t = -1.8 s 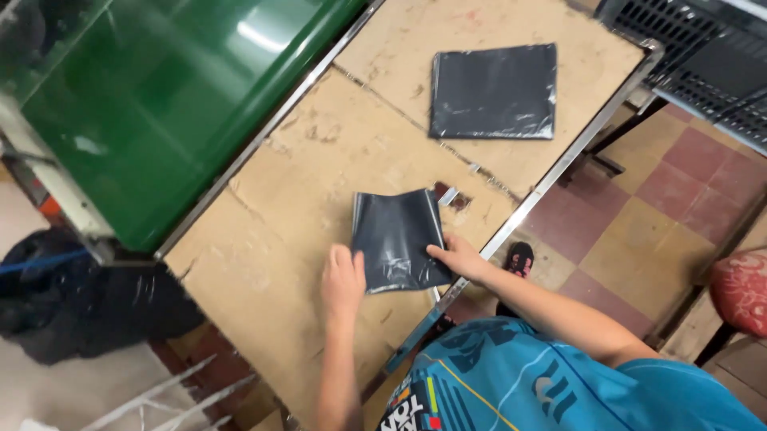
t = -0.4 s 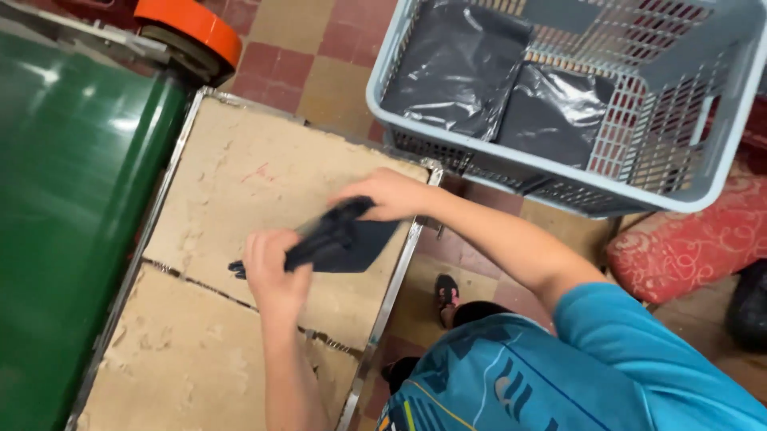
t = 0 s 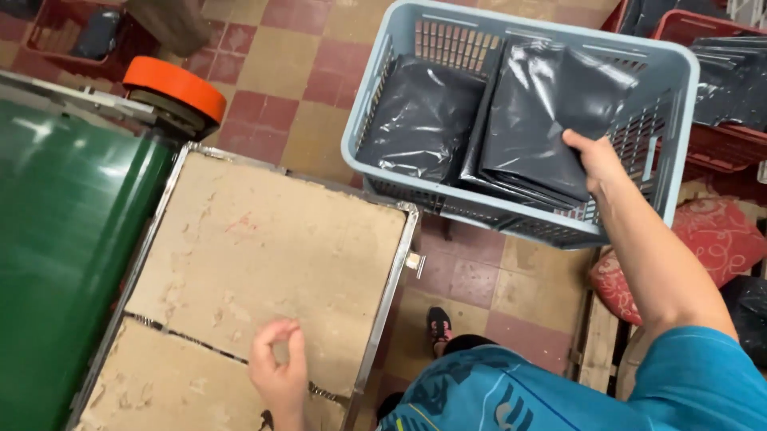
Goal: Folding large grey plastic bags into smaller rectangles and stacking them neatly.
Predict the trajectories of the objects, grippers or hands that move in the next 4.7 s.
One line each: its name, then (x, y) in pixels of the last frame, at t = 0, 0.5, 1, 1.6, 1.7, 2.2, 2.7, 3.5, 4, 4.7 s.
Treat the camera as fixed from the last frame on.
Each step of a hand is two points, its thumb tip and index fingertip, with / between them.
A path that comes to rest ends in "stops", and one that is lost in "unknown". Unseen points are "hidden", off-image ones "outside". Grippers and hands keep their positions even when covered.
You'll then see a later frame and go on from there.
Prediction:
folded grey plastic bag: (551, 120) (519, 144) (484, 189) hidden hidden hidden hidden hidden hidden hidden
grey plastic bag: hidden hidden hidden hidden hidden outside outside (169, 321) (283, 252) (283, 252)
left hand: (293, 330)/(290, 325) (309, 336)/(304, 330) (278, 403)/(274, 392) outside outside outside outside outside unknown
right hand: (562, 133)/(569, 122) (532, 168)/(550, 161) unknown

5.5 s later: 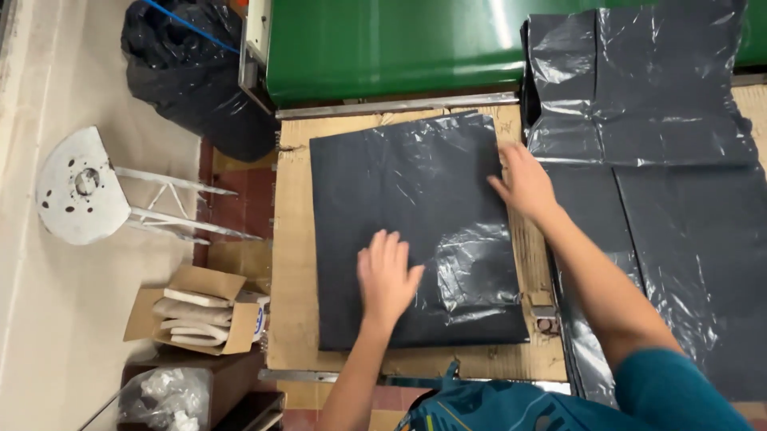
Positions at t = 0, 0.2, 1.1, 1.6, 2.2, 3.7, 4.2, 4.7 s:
grey plastic bag: (416, 233) (419, 231) (409, 304) (413, 302) (424, 312) (403, 291) stops
grey plastic bag: (653, 198) (653, 198) (653, 198) (653, 198) (653, 198) (603, 210) (658, 231) (621, 292)
left hand: (420, 267)/(406, 243) (453, 245)/(442, 215) (372, 249)/(354, 229) (361, 289)/(336, 261) (368, 373)/(364, 365) (605, 403)/(625, 337) (663, 418)/(668, 406) (584, 310)/(556, 292)
right hand: (491, 179)/(500, 148) (459, 160)/(465, 114) (445, 318)/(453, 288) (460, 264)/(484, 232) (415, 365)/(418, 329) (762, 313)/outside outside outside

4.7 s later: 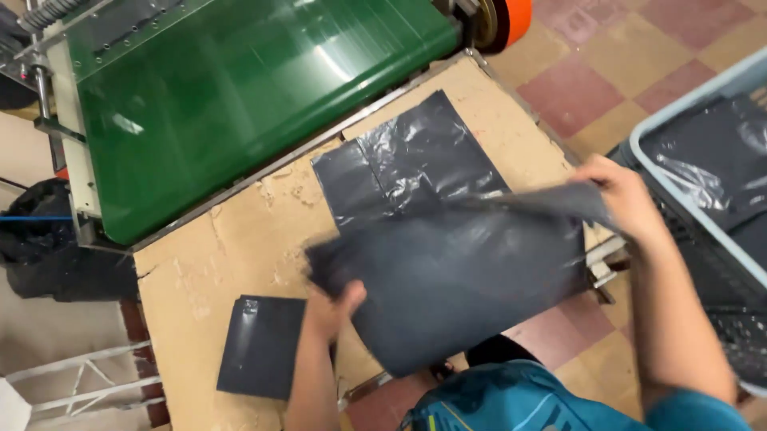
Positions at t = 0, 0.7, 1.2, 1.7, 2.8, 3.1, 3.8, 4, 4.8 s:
grey plastic bag: (264, 347) (264, 347) (264, 347) (264, 347) (264, 347) (264, 347) (264, 347) (264, 347) (297, 345)
grey plastic bag: (449, 251) (431, 206) (428, 217) (435, 244) (440, 242) (452, 249) (480, 240) (486, 237) (280, 347)
left hand: (363, 287)/(352, 283) (342, 197)/(329, 189) (368, 174)/(404, 178) (349, 248)/(347, 244) (420, 324)/(396, 289) (436, 331)/(428, 334) (426, 232)/(414, 235) (437, 230)/(424, 225) (229, 347)/(218, 358)
right hand: (580, 194)/(571, 187) (446, 131)/(463, 108) (434, 133)/(435, 125) (534, 237)/(515, 231) (443, 268)/(440, 233) (453, 335)/(440, 296) (515, 262)/(508, 267) (516, 263)/(511, 266) (314, 335)/(313, 324)

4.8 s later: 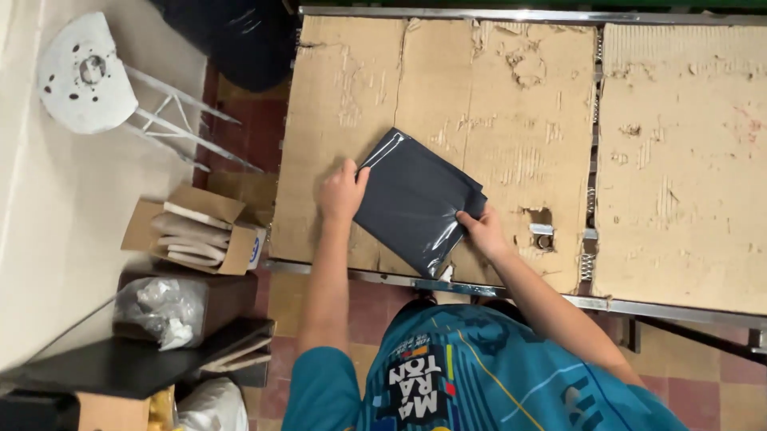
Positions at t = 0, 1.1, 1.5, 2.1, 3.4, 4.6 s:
grey plastic bag: (416, 201) outside outside outside outside hidden
left hand: (369, 170)/(353, 173) outside outside outside (765, 369)/(757, 366) (438, 164)/(439, 166)
right hand: (454, 212)/(458, 202) outside outside outside outside (589, 192)/(622, 189)

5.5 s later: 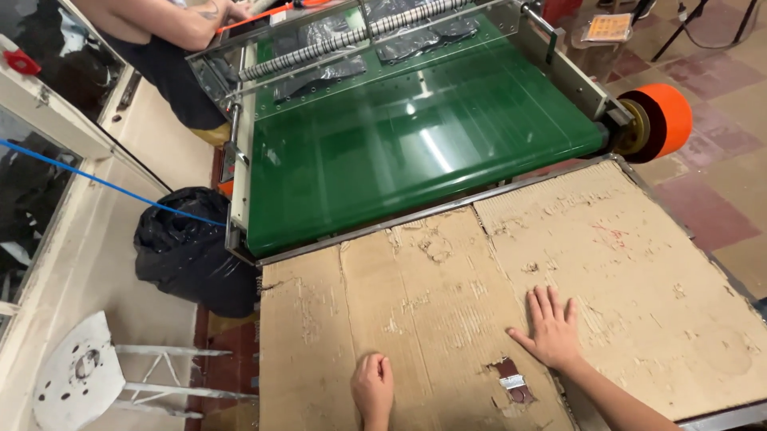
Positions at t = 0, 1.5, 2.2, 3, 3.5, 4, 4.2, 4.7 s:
grey plastic bag: (318, 66) (318, 66) (322, 177) outside (309, 400) outside outside outside
grey plastic bag: (422, 30) (422, 30) (485, 139) (594, 276) stops
left hand: (383, 359)/(384, 364) (350, 243)/(356, 249) (326, 264)/(334, 265) outside (272, 376)/(270, 380) (216, 365)/(227, 361) (240, 419)/(247, 423) outside
right hand: (507, 331)/(530, 290) (504, 205)/(499, 210) (515, 204)/(521, 212) (492, 421)/(498, 407) (455, 375)/(465, 347) outside/(410, 423) outside outside

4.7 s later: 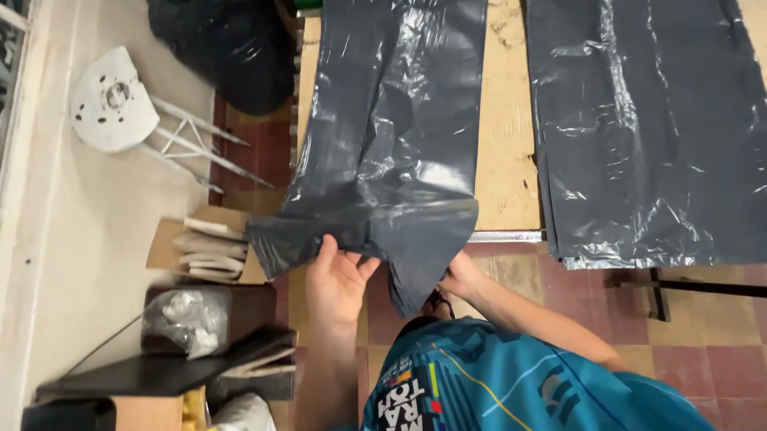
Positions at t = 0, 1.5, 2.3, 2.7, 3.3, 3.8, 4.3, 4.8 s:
grey plastic bag: (383, 150) (416, 216) (416, 135) (392, 80) (402, 86) (406, 96) (396, 131) (394, 140)
left hand: (329, 240)/(334, 229) (326, 305)/(356, 286) (299, 139)/(313, 129) (335, 185)/(323, 198) (387, 112)/(375, 93) (376, 80)/(390, 73) (311, 125)/(316, 128) (406, 132)/(400, 103)
right hand: (435, 240)/(425, 235) (517, 249)/(504, 252) (539, 61)/(522, 76) (485, 129)/(500, 128) (477, 66)/(487, 32) (448, 30)/(451, 19) (476, 168)/(467, 161) (386, 126)/(399, 94)

